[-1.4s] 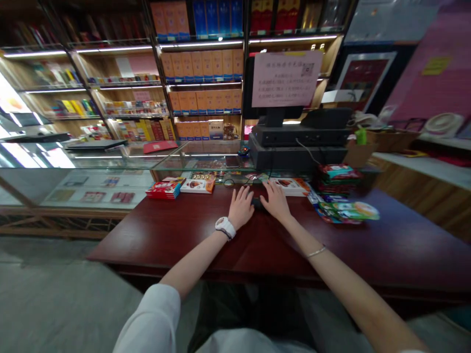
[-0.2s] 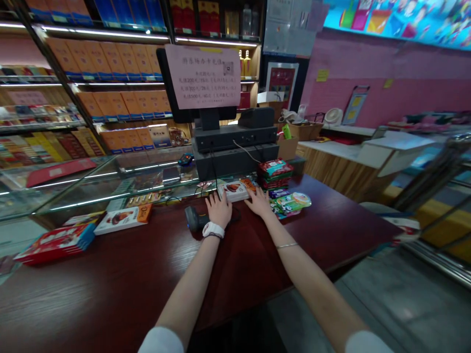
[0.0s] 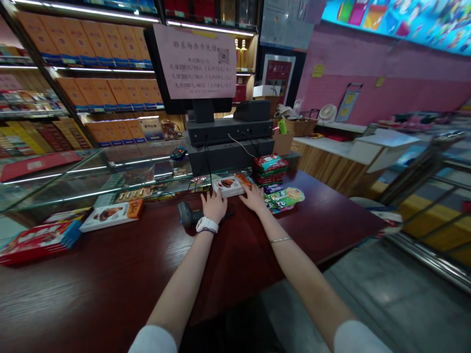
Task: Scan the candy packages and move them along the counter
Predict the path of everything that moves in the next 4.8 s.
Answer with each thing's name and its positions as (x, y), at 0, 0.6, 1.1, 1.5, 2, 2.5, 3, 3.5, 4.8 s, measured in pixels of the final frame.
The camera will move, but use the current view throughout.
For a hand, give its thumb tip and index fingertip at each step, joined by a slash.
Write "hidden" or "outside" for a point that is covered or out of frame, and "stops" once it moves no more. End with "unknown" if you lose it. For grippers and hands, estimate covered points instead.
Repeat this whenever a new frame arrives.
white and orange Dove chocolate box: (233, 182) (234, 181) (207, 179) (173, 190) (176, 193) (172, 195) (170, 202) (159, 204) (159, 207)
left hand: (225, 198)/(219, 189) (220, 193)/(220, 188) (184, 194)/(188, 187) (147, 208)/(154, 200) (153, 210)/(159, 200) (154, 213)/(158, 204) (152, 212)/(155, 205) (153, 214)/(158, 206) (149, 212)/(152, 207)
right hand: (240, 196)/(242, 184) (248, 187)/(247, 181) (231, 189)/(226, 183) (201, 195)/(196, 192) (203, 198)/(197, 193) (170, 208)/(162, 204) (181, 205)/(170, 201) (176, 209)/(169, 203) (195, 226)/(191, 205)

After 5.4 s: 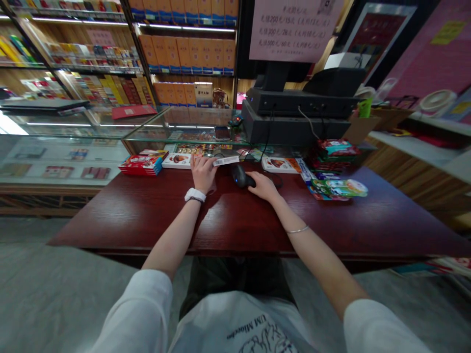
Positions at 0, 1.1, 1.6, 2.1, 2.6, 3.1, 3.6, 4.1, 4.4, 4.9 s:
white and orange Dove chocolate box: (225, 160) (223, 161) (223, 162) (222, 161) (223, 159) (234, 157) (245, 167) (242, 165) (246, 165) (247, 164)
left hand: (216, 164)/(218, 161) (215, 167)/(218, 164) (215, 167)/(218, 164) (212, 165)/(216, 162) (213, 163)/(216, 160) (219, 163)/(224, 158) (229, 167)/(234, 164) (220, 168)/(225, 158) (238, 177)/(235, 161) (235, 174)/(230, 169)
right hand: (250, 186)/(244, 173) (243, 186)/(242, 161) (243, 186)/(241, 162) (248, 183)/(245, 160) (249, 188)/(244, 167) (257, 171)/(257, 153) (261, 171)/(255, 163) (254, 173)/(250, 168) (255, 173)/(250, 168) (253, 173)/(256, 160)

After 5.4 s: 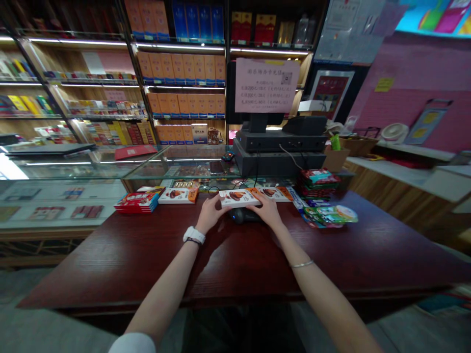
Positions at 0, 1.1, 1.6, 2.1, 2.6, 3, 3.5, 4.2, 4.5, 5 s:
white and orange Dove chocolate box: (239, 198) (185, 186) (176, 191) (179, 197) (180, 197) (178, 195) (179, 193) stops
left hand: (229, 207)/(226, 201) (168, 201)/(165, 202) (161, 200)/(162, 203) (163, 204)/(164, 204) (168, 207)/(169, 198) (173, 205)/(172, 200) (177, 212)/(177, 196) (179, 211)/(176, 196) (180, 213)/(178, 198) (209, 209)/(209, 193)
right hand: (248, 205)/(251, 192) (192, 206)/(189, 204) (184, 208)/(180, 204) (184, 215)/(182, 209) (187, 214)/(185, 206) (188, 213)/(185, 203) (190, 213)/(188, 200) (193, 210)/(191, 196) (191, 209)/(187, 195) (221, 204)/(217, 188)

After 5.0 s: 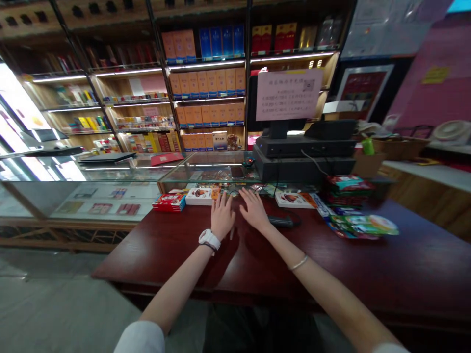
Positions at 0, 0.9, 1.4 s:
left hand: (231, 211)/(232, 196) (296, 218)/(298, 207) (296, 209)/(286, 198)
right hand: (242, 207)/(238, 192) (304, 217)/(305, 202) (304, 211)/(307, 200)

